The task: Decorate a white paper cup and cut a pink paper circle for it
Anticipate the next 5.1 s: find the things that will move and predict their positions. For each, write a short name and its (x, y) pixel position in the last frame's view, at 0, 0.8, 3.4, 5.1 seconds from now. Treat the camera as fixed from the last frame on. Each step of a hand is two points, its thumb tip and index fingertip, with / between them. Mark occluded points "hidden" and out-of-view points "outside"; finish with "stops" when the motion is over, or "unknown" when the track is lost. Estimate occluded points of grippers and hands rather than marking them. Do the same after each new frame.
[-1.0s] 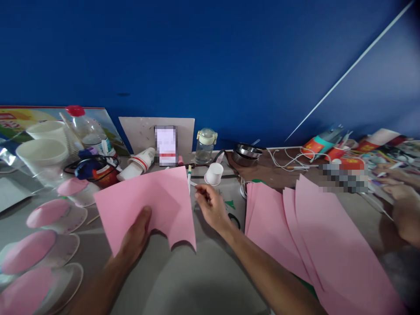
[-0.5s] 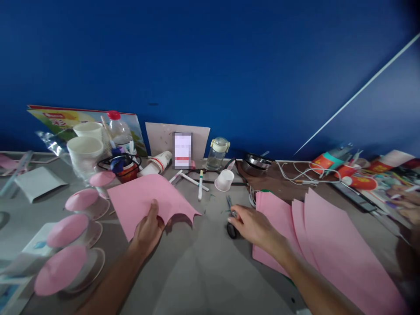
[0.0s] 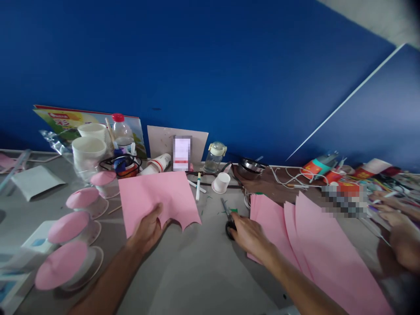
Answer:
pink paper sheet with scalloped cut edge: (157, 198) (152, 197) hidden (171, 198)
black-handled scissors: (229, 220) (194, 250) (226, 192) (210, 201)
right hand: (232, 227)/(231, 218) (204, 249)/(198, 240) (211, 193)/(211, 186) (197, 212)/(201, 212)

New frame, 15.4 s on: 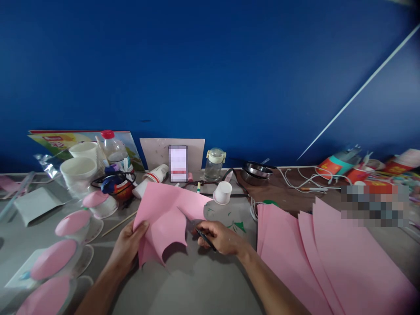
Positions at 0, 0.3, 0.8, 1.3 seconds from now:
pink paper sheet with scalloped cut edge: (165, 215) (165, 215) (160, 211) (176, 233)
black-handled scissors: (197, 229) (196, 230) (227, 222) (227, 198)
left hand: (153, 220)/(153, 216) (153, 221)/(153, 215) (149, 219)/(147, 216) (161, 231)/(161, 222)
right hand: (197, 242)/(193, 237) (197, 243)/(193, 238) (237, 227)/(213, 222) (219, 206)/(217, 197)

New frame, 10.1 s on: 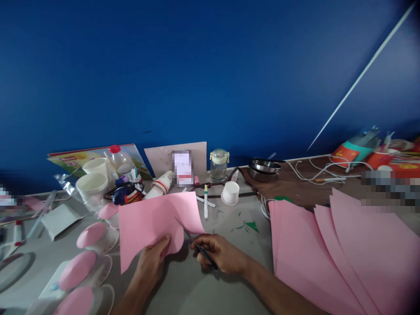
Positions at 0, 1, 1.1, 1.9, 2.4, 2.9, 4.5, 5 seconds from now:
pink paper sheet with scalloped cut edge: (157, 222) (157, 220) (157, 220) (161, 218) (163, 217) (164, 217) hidden (163, 217)
black-handled scissors: (198, 248) (199, 249) (198, 248) (203, 249) (200, 246) (202, 250) (203, 251) (228, 235)
right hand: (193, 252)/(192, 252) (194, 253)/(195, 255) (195, 256)/(195, 255) (200, 264)/(199, 255) (202, 262)/(199, 257) (201, 262)/(199, 256) (201, 264)/(199, 260) (243, 242)/(213, 241)

